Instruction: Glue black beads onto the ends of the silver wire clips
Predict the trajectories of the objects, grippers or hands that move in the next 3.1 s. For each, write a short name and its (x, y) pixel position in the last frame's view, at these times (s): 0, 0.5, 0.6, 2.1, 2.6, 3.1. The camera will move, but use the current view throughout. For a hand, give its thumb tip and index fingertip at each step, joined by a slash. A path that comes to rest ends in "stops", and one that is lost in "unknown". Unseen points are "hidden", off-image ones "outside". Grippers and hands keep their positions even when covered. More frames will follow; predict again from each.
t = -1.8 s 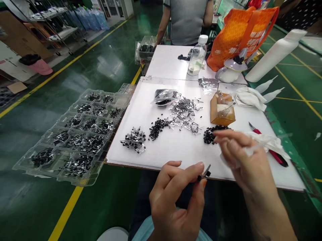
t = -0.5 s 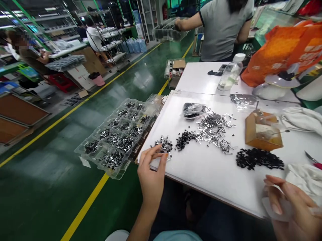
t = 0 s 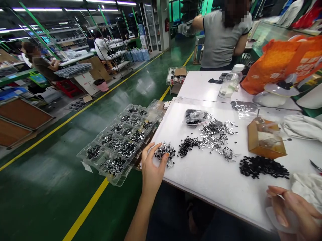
small glue bottle with long nozzle: (279, 218) (287, 221) (288, 221) outside outside outside
silver wire clip: hidden hidden hidden (204, 155) (213, 173) (257, 207)
left hand: (164, 153)/(162, 145) (204, 147)/(206, 142) (205, 146)/(206, 142) (203, 154)/(200, 149) (215, 173)/(204, 161) (249, 207)/(245, 190)
right hand: (277, 193)/(269, 189) (285, 193)/(271, 189) (288, 193)/(273, 190) outside outside unknown

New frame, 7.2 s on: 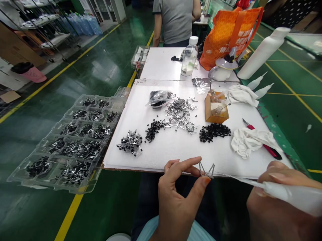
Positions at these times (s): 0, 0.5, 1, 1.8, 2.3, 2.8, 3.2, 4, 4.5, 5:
small glue bottle with long nozzle: (294, 197) (292, 195) (294, 197) (291, 195) (270, 175) (254, 160) (244, 151) (165, 132) (210, 154) (240, 172)
silver wire clip: (207, 172) (207, 172) (206, 171) (205, 171) (206, 170) (206, 170) (202, 169) (172, 173) (175, 161) (186, 161)
left hand: (204, 176)/(202, 160) (204, 176)/(202, 160) (203, 175)/(201, 160) (203, 175)/(201, 159) (204, 174)/(201, 158) (203, 173)/(201, 159) (199, 172)/(198, 157) (169, 170)/(172, 156) (170, 160)/(175, 154) (182, 161)/(185, 158)
right hand: outside/(276, 183) outside/(267, 179) outside/(273, 184) outside/(263, 179) unknown

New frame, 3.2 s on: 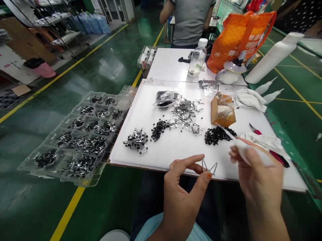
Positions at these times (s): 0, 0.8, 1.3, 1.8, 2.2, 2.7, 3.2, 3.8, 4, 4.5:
small glue bottle with long nozzle: (252, 154) (171, 131) (217, 155) (248, 175) (245, 177) (241, 177) (245, 180) (239, 183) stops
silver wire clip: (209, 169) (180, 171) (182, 160) (193, 161) (197, 164) (201, 166) (207, 168) (214, 171) (216, 172) (217, 173)
small black bead: hidden hidden hidden (230, 164) (228, 166) (227, 167) (230, 168) (216, 176) stops
left hand: (206, 172)/(205, 157) (177, 168)/(180, 155) (177, 159)/(182, 153) (189, 160)/(192, 157) (193, 164)/(195, 162) (198, 167)/(200, 167) (203, 169)/(207, 169) (208, 173)/(213, 170) (212, 175)/(219, 174) (213, 176)/(219, 174)
right hand: (246, 148)/(240, 145) (166, 133)/(166, 133) (207, 143)/(206, 144) (227, 166)/(230, 159) (228, 166)/(231, 165) (227, 165)/(225, 163) (228, 166)/(231, 165) (215, 175)/(219, 177) stops

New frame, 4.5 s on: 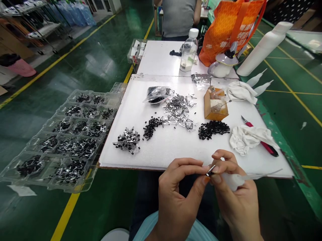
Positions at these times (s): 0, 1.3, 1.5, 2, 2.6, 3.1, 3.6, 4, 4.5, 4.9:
small glue bottle with long nozzle: (233, 181) (238, 105) (293, 127) (267, 170) (247, 106) (213, 138) (211, 140) (235, 144) (232, 175) (224, 176)
silver wire clip: (211, 171) (190, 165) (189, 165) (192, 164) (193, 171) (200, 178) (203, 177) (198, 170) (188, 157) (193, 160)
thin metal needle tool: (219, 104) (220, 103) (269, 107) (226, 160) (219, 102) stops
small black bead: (210, 174) (187, 164) (186, 162) (189, 162) (189, 166) (195, 168) (197, 168) (195, 162) (182, 153) (185, 158)
small black bead: hidden hidden hidden hidden hidden hidden hidden (209, 138) (233, 157) (230, 158)
left hand: (206, 174)/(212, 173) (184, 164)/(187, 165) (184, 161)/(185, 163) (187, 161)/(188, 163) (191, 162)/(189, 164) (197, 165)/(198, 173) (197, 166)/(199, 169) (195, 163)/(191, 166) (188, 152)/(181, 142) (193, 158)/(189, 147)
right hand: (210, 173)/(213, 175) (220, 100)/(222, 103) (277, 101)/(260, 108) (257, 149)/(245, 153) (229, 102)/(232, 97) (201, 137)/(200, 138) (201, 138)/(200, 139) (214, 136)/(215, 136) (236, 156)/(230, 153) (230, 155)/(226, 157)

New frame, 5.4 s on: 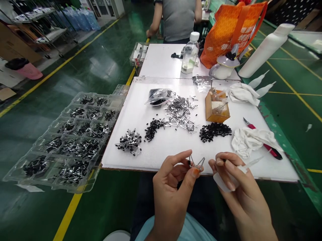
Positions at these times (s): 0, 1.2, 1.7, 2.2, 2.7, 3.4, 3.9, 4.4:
small glue bottle with long nozzle: (227, 178) (228, 183) (231, 182) (231, 182) (248, 120) (264, 161) (287, 137) (269, 153)
silver wire clip: (197, 163) (207, 170) (210, 168) (211, 166) (191, 160) (193, 162) (192, 163) (197, 169)
thin metal needle tool: (220, 107) (220, 107) (220, 107) (220, 107) (220, 107) (232, 152) (263, 122) (221, 108)
small black bead: (189, 163) hidden hidden hidden (185, 160) (187, 164) (186, 165) (192, 173)
small black bead: (223, 161) (209, 172) (205, 168) (202, 164) (198, 161) (199, 163) (199, 164) (202, 169)
left hand: (199, 164)/(192, 153) (197, 173)/(204, 165) (198, 173)/(211, 168) (196, 173)/(209, 168) (190, 160)/(185, 150) (189, 165)/(190, 156) (189, 165)/(189, 156) (189, 174)/(191, 162)
right hand: (224, 160)/(223, 158) (206, 173)/(211, 174) (207, 171)/(212, 170) (207, 170)/(215, 170) (226, 110)/(229, 102) (270, 133)/(255, 143) (287, 112)/(269, 121) unknown

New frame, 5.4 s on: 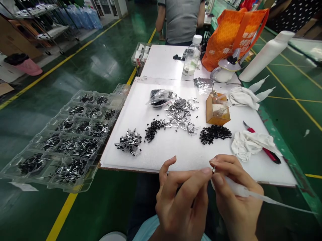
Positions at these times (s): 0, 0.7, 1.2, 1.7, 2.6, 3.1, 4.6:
small glue bottle with long nozzle: (235, 187) (227, 181) (253, 174) (271, 175) (312, 178) (252, 175) hidden
silver wire clip: (213, 171) (189, 162) (129, 142) hidden hidden hidden hidden
crumpled white cloth: (250, 145) (250, 145) (250, 145) (256, 147) (270, 152) (247, 161) (267, 177)
left hand: (198, 179)/(212, 173) (187, 159)/(185, 153) (130, 146)/(128, 139) (130, 146)/(123, 137) (231, 142)/(236, 147) (245, 149)/(241, 153) (249, 160)/(235, 162)
right hand: (211, 173)/(211, 166) (228, 160)/(220, 158) (246, 155)/(246, 156) unknown

